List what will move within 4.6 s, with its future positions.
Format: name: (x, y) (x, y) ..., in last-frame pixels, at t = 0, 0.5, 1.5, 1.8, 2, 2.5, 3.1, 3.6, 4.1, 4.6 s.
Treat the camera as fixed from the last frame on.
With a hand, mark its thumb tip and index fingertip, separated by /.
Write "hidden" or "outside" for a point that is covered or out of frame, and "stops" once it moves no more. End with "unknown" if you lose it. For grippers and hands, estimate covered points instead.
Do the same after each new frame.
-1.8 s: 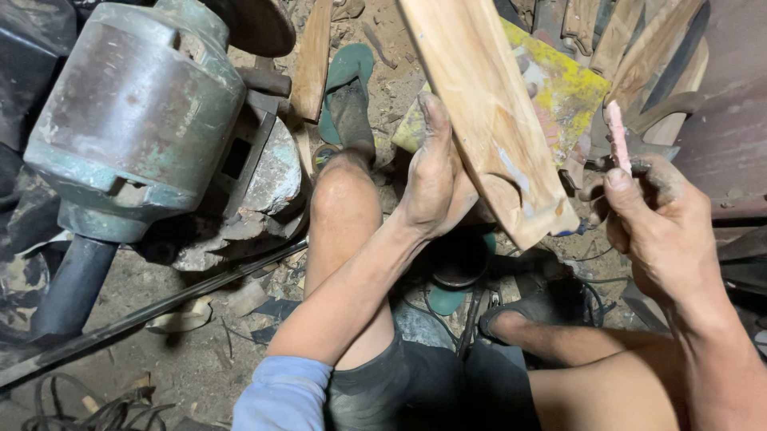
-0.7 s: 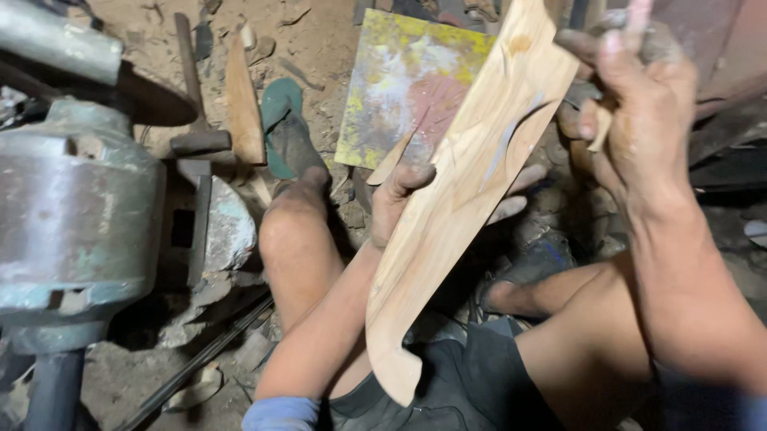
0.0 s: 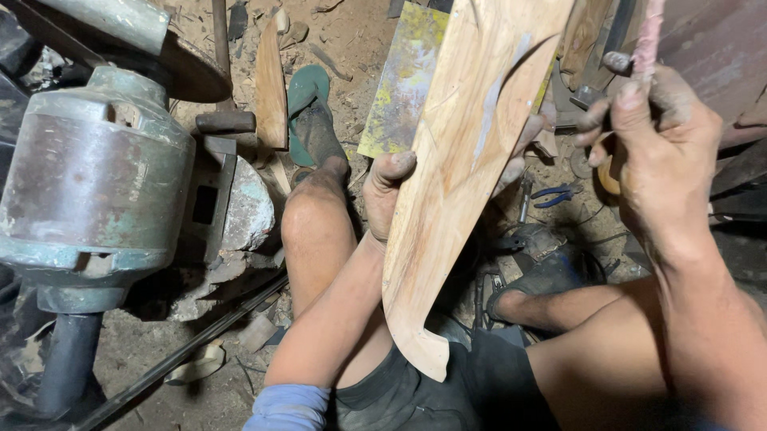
carved wooden sheath: (465, 150) (388, 117) (385, 116) (419, 125) (426, 126) (426, 130) (424, 129) (401, 120) (404, 125) (407, 130)
thin stick coated in pink putty: (641, 74) (525, 168) (523, 140) (511, 182) (506, 172) (501, 164) (519, 159) (530, 158) (516, 165) (514, 126)
left hand: (405, 159)/(479, 127) (347, 113)/(399, 79) (337, 104)/(405, 83) (372, 110)/(435, 90) (383, 120)/(440, 101) (386, 120)/(441, 98) (379, 119)/(440, 94) (366, 116)/(407, 97) (365, 115)/(416, 99) (361, 109)/(431, 94)
right hand: (623, 86)/(605, 92) (527, 171)/(536, 157) (529, 152)/(533, 132) (520, 195)/(524, 165) (515, 185)/(522, 163) (522, 189)/(513, 170) (530, 169)/(529, 154) (536, 168)/(541, 156) (520, 174)/(520, 161) (521, 141)/(526, 129)

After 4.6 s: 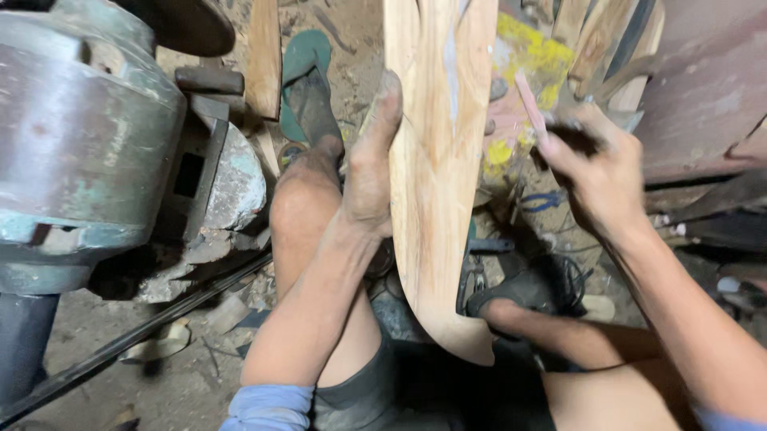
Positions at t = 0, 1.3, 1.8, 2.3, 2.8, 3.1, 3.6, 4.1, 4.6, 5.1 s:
carved wooden sheath: (436, 120) (454, 137) (450, 138) (446, 136) (447, 138) (455, 144) (441, 124) (446, 116) (434, 117) (437, 129)
thin stick coated in pink putty: (539, 129) (527, 189) (547, 208) (511, 200) (509, 202) (529, 189) (568, 129) (534, 160) (518, 151) (550, 190)
left hand: (388, 87)/(468, 81) (409, 103)/(473, 78) (408, 103)/(473, 83) (405, 104)/(458, 74) (400, 103)/(460, 76) (410, 109)/(468, 86) (393, 100)/(464, 91) (398, 92)/(451, 75) (380, 81)/(447, 73) (390, 75)/(475, 66)
right hand: (545, 147)/(551, 134) (546, 202)/(544, 185) (545, 204)/(560, 183) (540, 224)/(529, 203) (536, 224)/(521, 205) (539, 200)/(540, 190) (578, 136)/(584, 123) (538, 173)/(544, 161) (515, 149)/(522, 143) (554, 189)/(564, 175)

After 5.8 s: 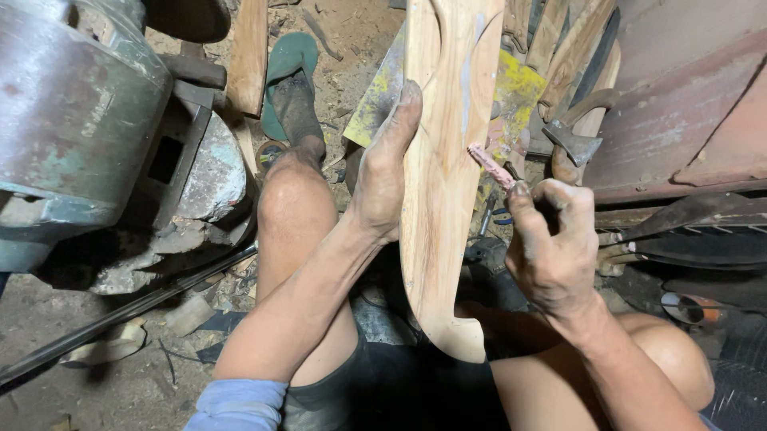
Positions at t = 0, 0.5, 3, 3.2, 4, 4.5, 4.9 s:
carved wooden sheath: (446, 132) (447, 136) hidden (374, 178) (402, 164) (426, 118) (425, 120)
thin stick coated in pink putty: (511, 184) (508, 200) (473, 189) stops
metal-handled scraper: (487, 215) (487, 215) (487, 215) (487, 215) (487, 215) (497, 221) (518, 222)
right hand: (523, 213)/(517, 195) (519, 207)/(508, 195) (517, 201)/(523, 189) (546, 203)/(550, 193) (528, 224)/(529, 224) (493, 220)/(497, 217) (528, 222)/(514, 211)

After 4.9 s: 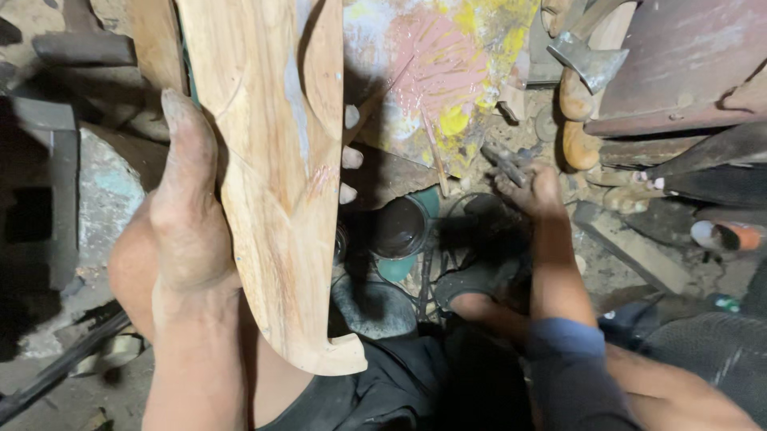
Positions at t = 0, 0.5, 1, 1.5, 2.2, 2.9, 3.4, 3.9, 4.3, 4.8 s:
carved wooden sheath: (273, 138) (286, 151) (272, 156) (275, 156) (283, 160) (402, 223) (397, 238) (388, 234) (383, 236) (380, 230)
metal-handled scraper: (508, 168) (568, 163) (562, 149) (502, 104) (524, 119) (492, 421) (482, 388) outside (488, 390) (509, 421)
left hand: (168, 85)/(288, 69) (173, 123)/(302, 82) (152, 117)/(292, 87) (151, 95)/(298, 82) (181, 108)/(303, 86) (329, 149)/(423, 129) (320, 166)/(419, 136) (311, 159)/(414, 135) (299, 170)/(393, 112) (298, 158)/(402, 121)
right hand: (519, 167)/(503, 154) (582, 163)/(567, 159) (551, 155)/(558, 143) (482, 103)/(495, 88) (490, 129)/(510, 110) (448, 375)/(445, 369) (448, 342)/(440, 350) (450, 366)/(448, 372) (446, 333)/(448, 338) (456, 354)/(459, 358)

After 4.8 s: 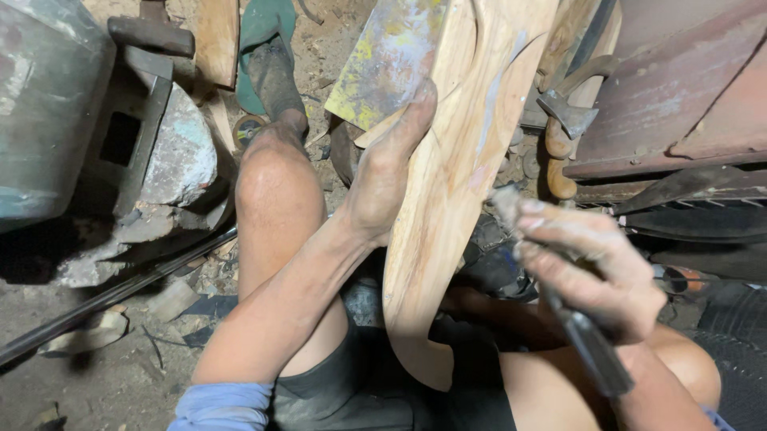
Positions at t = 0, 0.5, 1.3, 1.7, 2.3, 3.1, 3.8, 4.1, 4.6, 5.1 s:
carved wooden sheath: (458, 165) (460, 164) (464, 190) (458, 188) (453, 180) (445, 139) (476, 176) (472, 182) (424, 155) (418, 134)
metal-handled scraper: (557, 293) (525, 288) (532, 290) (518, 286) (536, 288) (615, 285) (567, 248) (546, 265) (573, 159) (503, 141)
left hand: (423, 94)/(486, 89) (423, 96)/(487, 94) (440, 112)/(499, 113) (439, 106)/(495, 110) (424, 100)/(482, 93) (393, 87)/(478, 93) (444, 135)/(500, 143) (440, 136)/(494, 138) (392, 102)/(455, 100) (377, 79)/(430, 71)
right hand: (510, 261)/(519, 254) (496, 252)/(502, 248) (493, 264)/(500, 265) (490, 257)/(494, 261) (502, 252)/(511, 252) (573, 241)/(594, 233) (539, 215)/(548, 211) (527, 223)/(533, 224) (546, 152)/(548, 146) (496, 137)/(499, 126)

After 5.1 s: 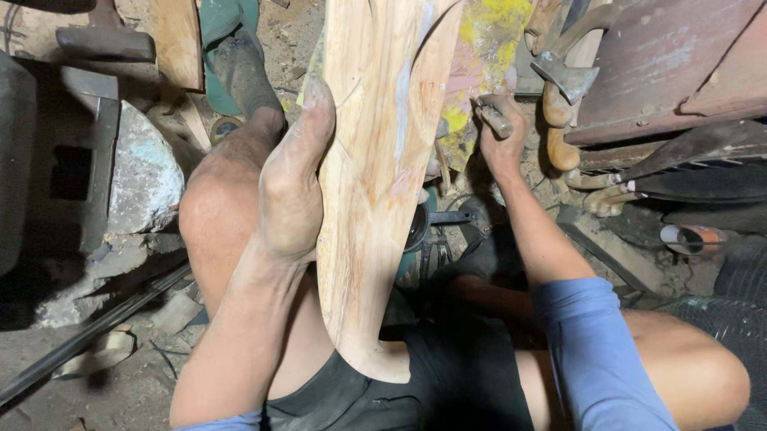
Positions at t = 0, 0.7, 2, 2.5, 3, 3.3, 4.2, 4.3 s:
carved wooden sheath: (376, 150) (381, 145) (447, 212) (443, 214) (457, 218) (444, 202) (454, 198) (454, 199)
metal-handled scraper: (491, 116) (505, 110) (574, 271) (636, 331) (581, 297) (674, 357) (659, 316) (627, 293)
left hand: (313, 97)/(383, 70) (322, 91)/(405, 78) (414, 149)/(485, 156) (408, 151)/(486, 153) (420, 165)/(484, 159) (397, 155)/(471, 151) (406, 163)/(469, 154) (410, 165)/(471, 156)
right hand: (484, 113)/(485, 100) (483, 106)/(490, 101) (537, 237)/(546, 225) (563, 290)/(585, 260) (534, 251)/(549, 244) (602, 323)/(624, 278) (590, 269)/(605, 241) (568, 269)/(597, 231)

